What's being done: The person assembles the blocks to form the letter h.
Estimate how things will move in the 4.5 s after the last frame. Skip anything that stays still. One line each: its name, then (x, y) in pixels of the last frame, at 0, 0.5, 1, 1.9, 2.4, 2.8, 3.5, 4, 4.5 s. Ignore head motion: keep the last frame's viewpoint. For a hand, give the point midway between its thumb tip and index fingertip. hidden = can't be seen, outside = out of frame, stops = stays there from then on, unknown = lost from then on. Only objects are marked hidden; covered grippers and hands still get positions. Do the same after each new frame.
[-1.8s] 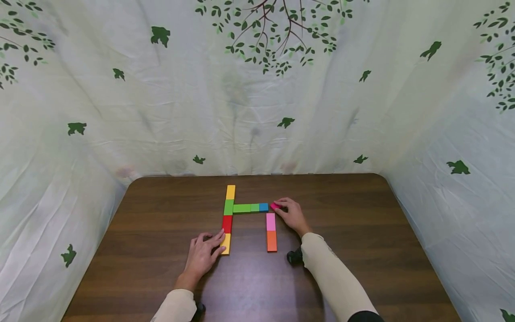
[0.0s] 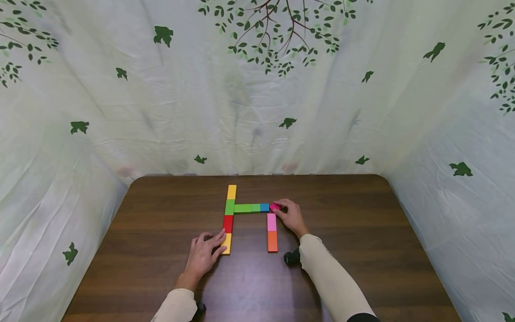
right hand: (266, 206) (265, 208) (261, 232) (261, 234) (263, 234) (263, 234) (263, 233) (274, 223) (278, 221)

